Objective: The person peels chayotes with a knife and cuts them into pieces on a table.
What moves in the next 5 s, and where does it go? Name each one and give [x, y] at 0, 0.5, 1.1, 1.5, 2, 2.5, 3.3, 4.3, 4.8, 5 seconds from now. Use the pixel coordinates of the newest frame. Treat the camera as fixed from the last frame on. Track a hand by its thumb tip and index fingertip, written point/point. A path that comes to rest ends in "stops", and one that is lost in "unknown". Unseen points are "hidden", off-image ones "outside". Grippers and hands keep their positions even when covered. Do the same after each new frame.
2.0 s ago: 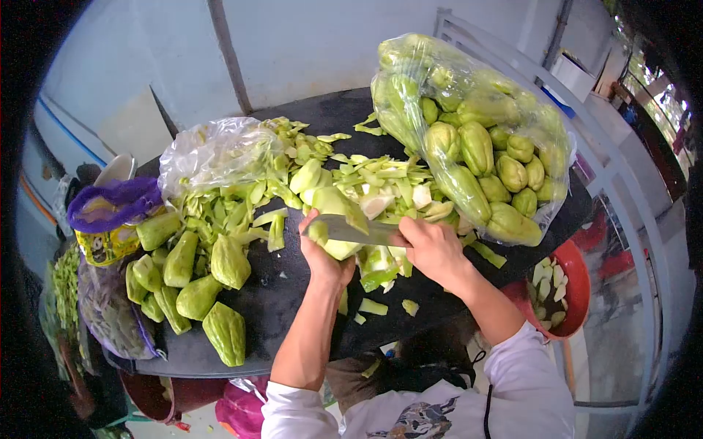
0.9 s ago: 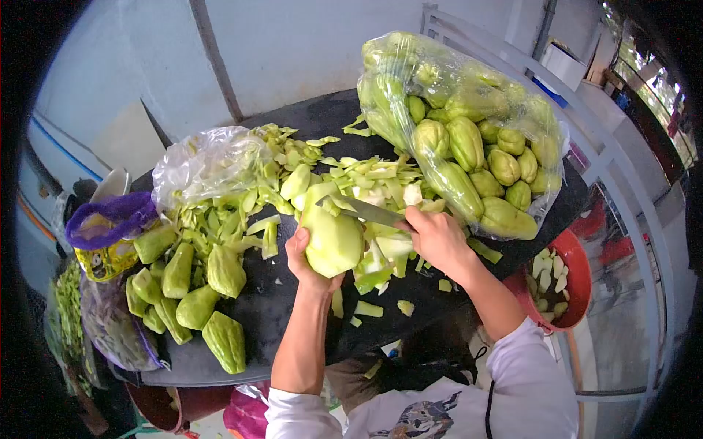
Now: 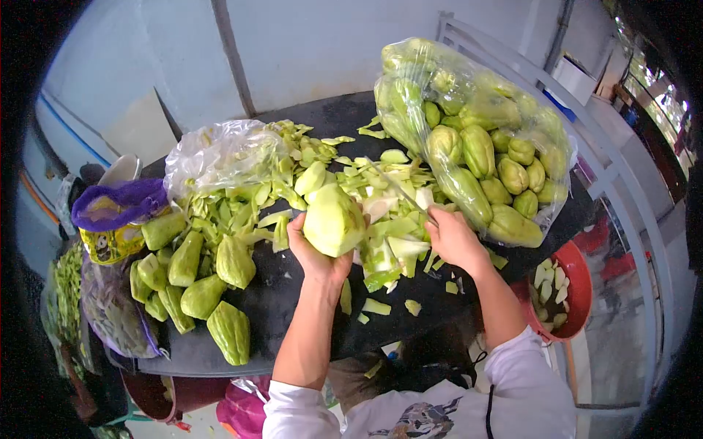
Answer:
partly peeled pale green chayote: [333, 221] [344, 224] [348, 220] [347, 223] [340, 224] [347, 222] [356, 228] [362, 228] [341, 220] [346, 222]
large steel knife with red handle: [406, 196] [353, 249] [365, 253] [357, 254] [376, 241] [365, 253] [390, 233] [403, 200] [415, 192] [399, 198]
left hand: [300, 215]/[332, 192] [313, 212]/[346, 202] [313, 215]/[351, 199] [312, 216]/[348, 202] [307, 217]/[343, 202] [313, 218]/[349, 199] [324, 222]/[352, 207] [332, 226]/[366, 201] [310, 213]/[337, 193] [316, 211]/[344, 193]
right hand: [428, 223]/[434, 220] [392, 246]/[408, 246] [403, 252]/[418, 250] [393, 251]/[409, 248] [404, 241]/[420, 242] [401, 250]/[416, 249] [414, 242]/[427, 236] [434, 223]/[435, 216] [417, 235]/[425, 238] [414, 232]/[421, 229]

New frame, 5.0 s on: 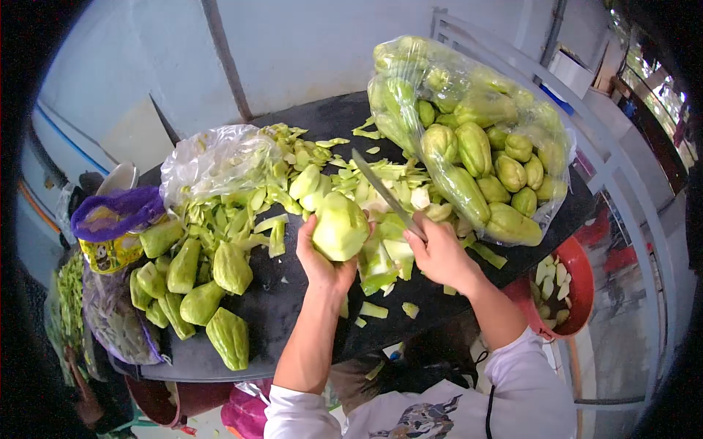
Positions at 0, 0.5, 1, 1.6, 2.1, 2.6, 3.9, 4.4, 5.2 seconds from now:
partly peeled pale green chayote: [339, 226] [346, 225] [351, 230] [352, 230] [360, 235] [368, 239] [360, 239] [362, 241] [338, 219]
large steel knife with red handle: [392, 201] [344, 252] [355, 237] [364, 239] [389, 216] [391, 205] [390, 204] [388, 211] [349, 251]
left hand: [308, 217]/[336, 198] [315, 221]/[345, 205] [312, 226]/[341, 210] [317, 229]/[346, 209] [333, 229]/[360, 209] [342, 235]/[373, 212] [336, 239]/[356, 205] [338, 237]/[357, 204] [309, 217]/[334, 204]
right hand: [408, 235]/[416, 231] [384, 247]/[401, 246] [392, 242]/[406, 238] [401, 244]/[416, 239] [416, 231]/[426, 228] [419, 223]/[429, 219] [419, 228]/[426, 224] [419, 222]/[426, 219] [395, 245]/[408, 245]

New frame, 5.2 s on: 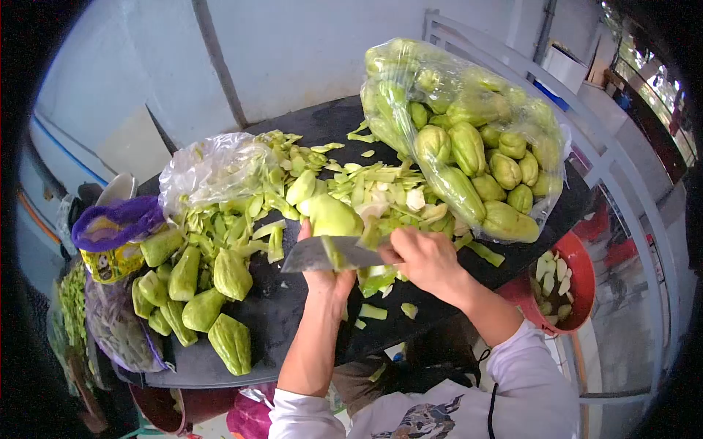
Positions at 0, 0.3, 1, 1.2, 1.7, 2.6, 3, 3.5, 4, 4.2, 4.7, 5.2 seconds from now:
partly peeled pale green chayote: [334, 223] [338, 222] [343, 233] [342, 234] [355, 237] [331, 226] [338, 223] [338, 233] [347, 237] [347, 241] [332, 228] [334, 229]
large steel knife with red handle: [346, 254] [339, 255] [365, 233] [367, 229] [374, 224] [384, 191] [333, 254] [362, 230] [367, 220] [369, 219] [382, 195] [330, 263]
left hand: [305, 221]/[329, 208] [305, 226]/[330, 211] [315, 229]/[333, 214] [314, 228]/[331, 214] [328, 231]/[346, 216] [295, 222]/[326, 206] [306, 225]/[336, 210] [308, 230]/[331, 214] [317, 236]/[344, 217] [318, 239]/[349, 214] [297, 223]/[332, 201] [302, 226]/[331, 210]
right hand: [391, 246]/[404, 246] [388, 245]/[397, 245] [401, 244]/[411, 239] [398, 240]/[409, 233] [414, 237]/[414, 228] [406, 216]/[411, 211] [380, 247]/[392, 245] [400, 244]/[408, 235] [404, 236]/[408, 227] [409, 234]/[411, 225] [409, 220]/[411, 212] [372, 251]/[385, 245]

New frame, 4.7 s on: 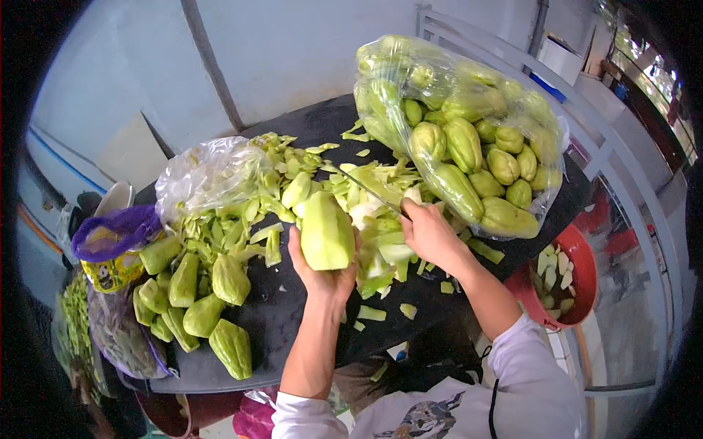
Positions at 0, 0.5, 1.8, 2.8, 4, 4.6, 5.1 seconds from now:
partly peeled pale green chayote: [326, 232] [328, 232] [344, 239] [337, 241] [324, 231] stops
large steel knife with red handle: [377, 195] [326, 267] [349, 231] [346, 234] [369, 208] [334, 266] [354, 248]
left hand: [290, 228]/[326, 204] [296, 230]/[325, 213] [312, 241]/[334, 217] [303, 247]/[336, 218] [283, 229]/[322, 202] [292, 230]/[332, 215] [291, 232]/[327, 215]
right hand: [405, 220]/[407, 211] [367, 253]/[380, 247] [392, 243]/[397, 234] [392, 242]/[393, 230] [406, 228]/[410, 221] [374, 256]/[386, 249] [387, 249]/[400, 242]

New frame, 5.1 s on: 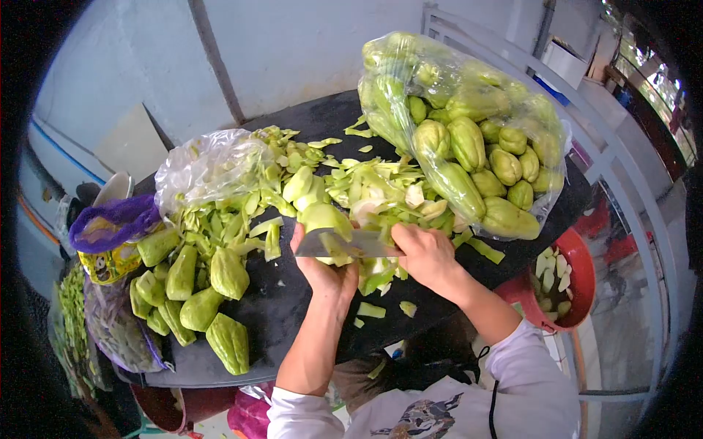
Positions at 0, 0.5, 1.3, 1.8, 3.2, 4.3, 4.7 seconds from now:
partly peeled pale green chayote: [327, 230] [340, 234] [350, 243] [330, 229] [337, 232] [349, 239] [350, 243]
large steel knife with red handle: [356, 244] [363, 234] [371, 214] [380, 193] [355, 240] [363, 221] [367, 210]
left hand: [293, 226]/[330, 210] [307, 237]/[337, 213] [315, 241]/[355, 215] [288, 229]/[335, 200] [303, 232]/[337, 209] [319, 237]/[345, 217] [319, 239]/[348, 215]
right hand: [388, 246]/[403, 239] [404, 244]/[408, 234] [406, 229]/[410, 221] [414, 220]/[414, 209] [395, 245]/[403, 235] [404, 233]/[405, 223] [412, 225]/[409, 215]

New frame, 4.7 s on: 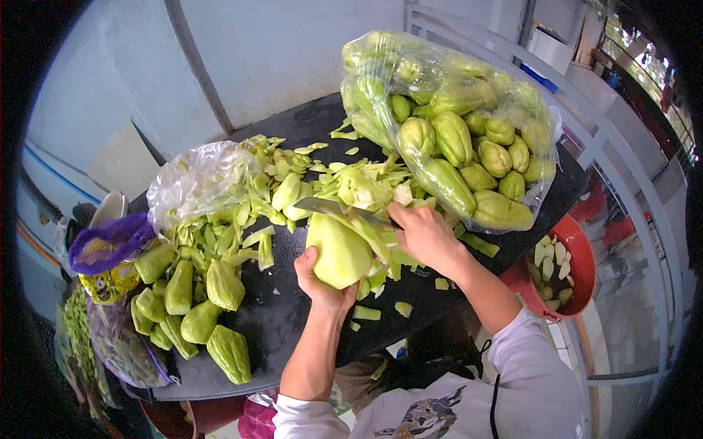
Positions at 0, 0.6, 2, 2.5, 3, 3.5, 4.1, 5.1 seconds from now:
partly peeled pale green chayote: [337, 248] [311, 234] [324, 236] [339, 240] [339, 243] [323, 234] [323, 229] [340, 242]
large steel knife with red handle: [354, 214] [363, 189] [345, 241] [350, 236] [367, 206] [365, 205] [330, 258] [363, 219]
left hand: [305, 247]/[334, 220] [275, 235]/[306, 206] [287, 242]/[312, 220] [307, 247]/[327, 221] [308, 243]/[334, 217] [286, 231]/[314, 212] [294, 233]/[321, 215] [310, 240]/[336, 220]
right hand: [400, 225]/[396, 215] [402, 212]/[401, 201] [382, 242]/[391, 232] [390, 238]/[400, 228] [405, 221]/[404, 212] [404, 220]/[405, 212] [365, 248]/[380, 239] [399, 226]/[404, 218]

